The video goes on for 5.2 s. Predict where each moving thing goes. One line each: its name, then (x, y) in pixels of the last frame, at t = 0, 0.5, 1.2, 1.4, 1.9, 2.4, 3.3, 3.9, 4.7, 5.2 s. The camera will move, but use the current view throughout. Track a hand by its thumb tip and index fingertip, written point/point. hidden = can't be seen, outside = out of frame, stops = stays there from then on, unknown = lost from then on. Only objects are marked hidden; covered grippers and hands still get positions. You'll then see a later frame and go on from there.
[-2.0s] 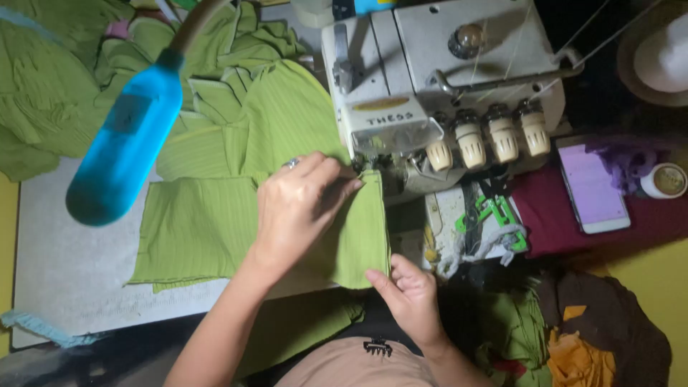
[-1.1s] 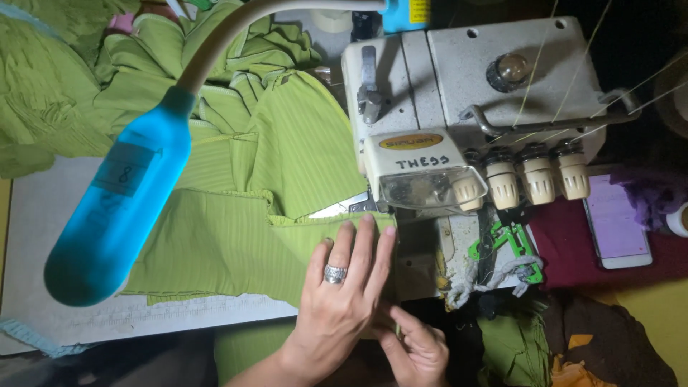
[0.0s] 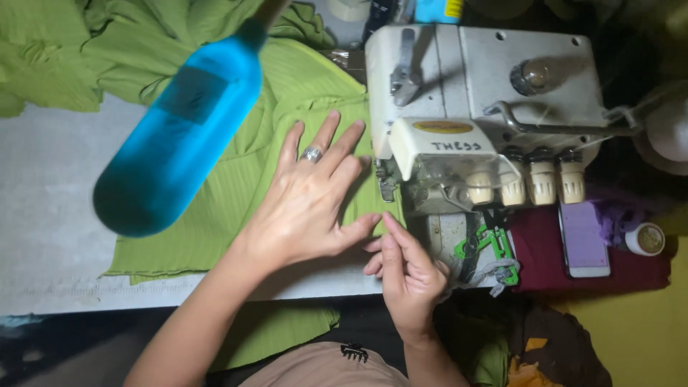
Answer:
green ribbed fabric piece: (269, 188) (251, 206) (300, 198) (321, 185) (332, 203) (315, 187) (331, 224) (330, 234) (300, 211) (304, 204)
left hand: (379, 217)/(354, 174) (366, 167)/(333, 148) (282, 303)/(274, 317) (336, 259)/(303, 240) (328, 227)/(313, 196) (394, 261)/(393, 261) (372, 207)/(351, 206) (395, 212)/(382, 199) (404, 250)/(397, 208) (400, 256)/(401, 207)
right hand: (388, 240)/(385, 215) (327, 273)/(334, 253) (308, 337)/(300, 339) (361, 293)/(350, 276) (404, 243)/(406, 229) (418, 254)/(402, 237) (355, 274)/(365, 262) (369, 287)/(390, 302) (379, 316)/(388, 291) (388, 319)/(394, 297)

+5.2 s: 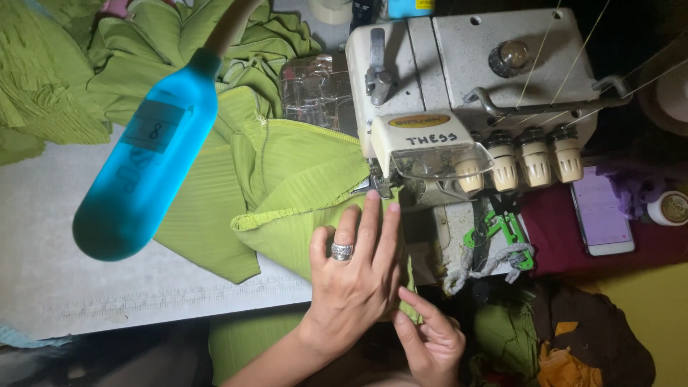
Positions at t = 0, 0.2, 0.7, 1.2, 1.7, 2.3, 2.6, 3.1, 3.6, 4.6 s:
green ribbed fabric piece: (304, 210) (304, 205) (291, 191) (275, 152) (296, 164) (294, 139) stops
green ribbed fabric piece: hidden hidden hidden hidden hidden (280, 333) (279, 333) (269, 338) (274, 345) (268, 243)
left hand: (397, 252)/(393, 204) (397, 257)/(389, 205) (378, 248)/(367, 213) (364, 196)/(334, 154) (324, 255)/(250, 165) (261, 347)/(268, 346) (236, 319)/(233, 330) (230, 324)/(229, 339) (246, 323)/(248, 318) (183, 205)/(162, 184)
right hand: (398, 315)/(403, 292) (400, 312)/(407, 289) (386, 271)/(390, 245) (379, 237)/(379, 205) (367, 286)/(360, 260) (336, 341)/(324, 334) (306, 357)/(297, 347) (287, 315)/(295, 313) (269, 313)/(263, 302) (378, 242)/(381, 237)

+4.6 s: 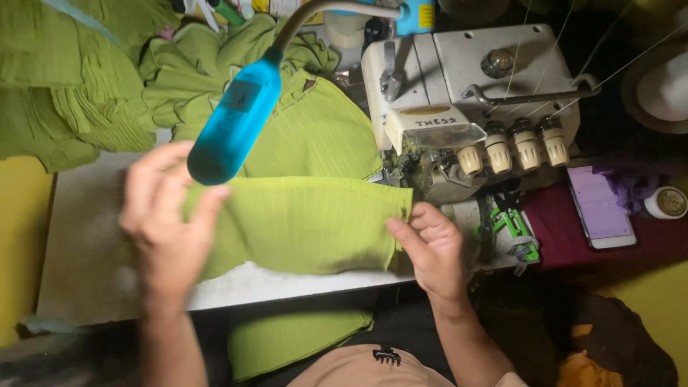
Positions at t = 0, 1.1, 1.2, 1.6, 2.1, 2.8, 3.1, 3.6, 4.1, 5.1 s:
green ribbed fabric piece: (296, 224) (273, 217) (269, 216) (276, 215) (287, 231) (298, 224) (294, 211) (284, 179) (277, 168) (325, 154)
left hand: (227, 188)/(214, 169) (383, 215)/(382, 187) (382, 210)/(373, 207) (383, 170)/(375, 168) (380, 206)/(382, 202) (391, 226)/(396, 210) (391, 215)/(379, 196) (376, 176)/(354, 149) (343, 189)/(344, 158) (389, 212)/(391, 175)
right hand: (390, 227)/(392, 221) (390, 242)/(386, 228) (371, 247)/(380, 234) (386, 258)/(386, 247) (387, 302)/(385, 297) (405, 285)/(406, 270) (398, 255)/(399, 235) (401, 224)/(394, 206) (306, 270)/(300, 268) (402, 215)/(399, 200)

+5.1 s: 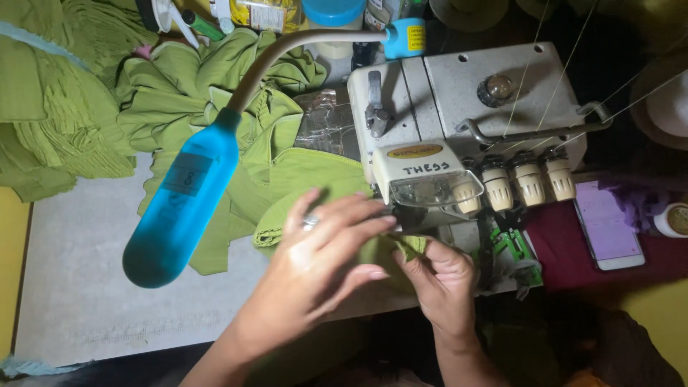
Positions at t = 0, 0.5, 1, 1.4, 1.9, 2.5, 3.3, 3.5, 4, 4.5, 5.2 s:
green ribbed fabric piece: (312, 193) (315, 199) (309, 197) (341, 238) (342, 246) (316, 230) (316, 202) (308, 183) (298, 163) (335, 218) (338, 216)
green and black thread snips: (519, 247) (519, 247) (519, 247) (519, 247) (519, 247) (519, 247) (519, 247) (519, 247) (519, 247) (519, 247) (534, 252)
left hand: (381, 269)/(383, 226) (401, 253)/(386, 247) (383, 250)/(383, 243) (369, 204)/(363, 200) (387, 217)/(365, 215) (382, 281)/(395, 244) (386, 270)/(375, 245) (380, 256)/(362, 226) (366, 201)/(339, 185) (328, 160)/(339, 144) (318, 193)/(321, 189)
right hand: (397, 253)/(394, 236) (394, 261)/(388, 262) (387, 265)/(383, 261) (390, 287)/(392, 262) (396, 307)/(411, 285) (385, 345)/(391, 335) (407, 302)/(399, 279) (400, 277)/(390, 250) (405, 265)/(396, 235) (434, 272)/(428, 260) (523, 262)/(540, 241)

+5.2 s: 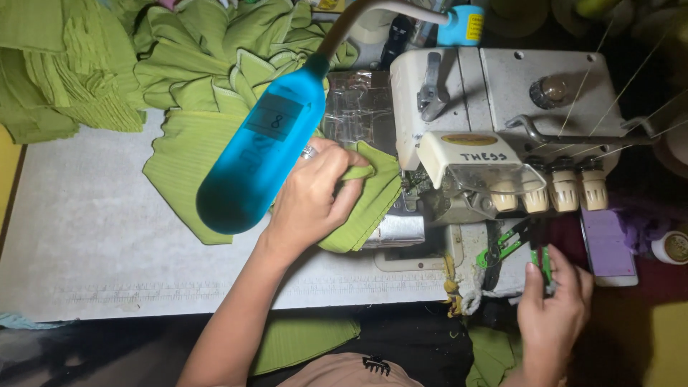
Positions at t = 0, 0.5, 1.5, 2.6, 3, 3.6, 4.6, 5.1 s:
green ribbed fabric piece: (365, 199) (369, 197) (328, 168) (344, 122) (338, 123) (369, 118) stops
green ribbed fabric piece: hidden hidden hidden hidden hidden (325, 342) (286, 357) (326, 365)
green and black thread snips: (541, 260) (442, 274) (463, 275) (538, 258) stops
left hand: (353, 172)/(357, 168) (354, 165)/(358, 156) (247, 60)/(242, 43) (410, 178)/(412, 128) (408, 180)/(411, 125) (333, 372)/(339, 369) (274, 338)/(274, 333) (230, 366)/(230, 349)
right hand: (530, 268)/(551, 249) (421, 276)/(446, 251) (451, 284)/(465, 257) (633, 127)/(674, 115) outside (450, 380)/(439, 361) (284, 352)/(291, 332) (391, 364)/(397, 360)

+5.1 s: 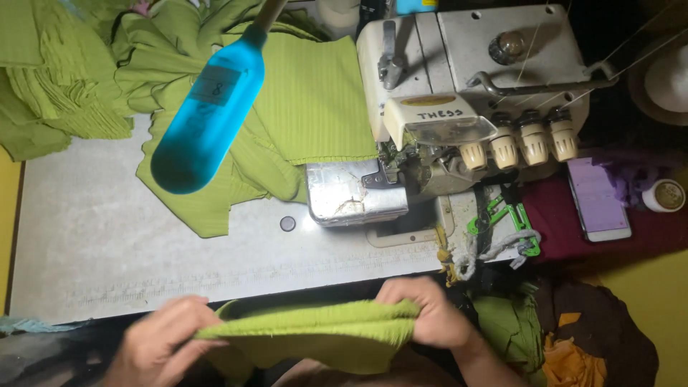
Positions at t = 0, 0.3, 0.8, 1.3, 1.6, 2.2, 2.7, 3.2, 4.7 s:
green ribbed fabric piece: (312, 331) (312, 208) (292, 193) (288, 202) (339, 211) (339, 221) (307, 215) (315, 198) (293, 191)
left hand: (222, 339)/(221, 324) (260, 178)/(234, 147) (399, 201)/(387, 200) (396, 198)/(384, 196) (386, 162)/(376, 163) (388, 177)/(374, 165) (386, 230)/(398, 196) (384, 231)/(395, 206) (393, 338)/(372, 305)
right hand: (375, 327)/(380, 322) (400, 208)/(397, 196) (400, 217)/(391, 227) (376, 236)/(380, 224) (382, 247)/(392, 230) (380, 272)/(378, 261) (383, 305)/(407, 267) (401, 287)/(400, 271) (302, 311)/(305, 305)

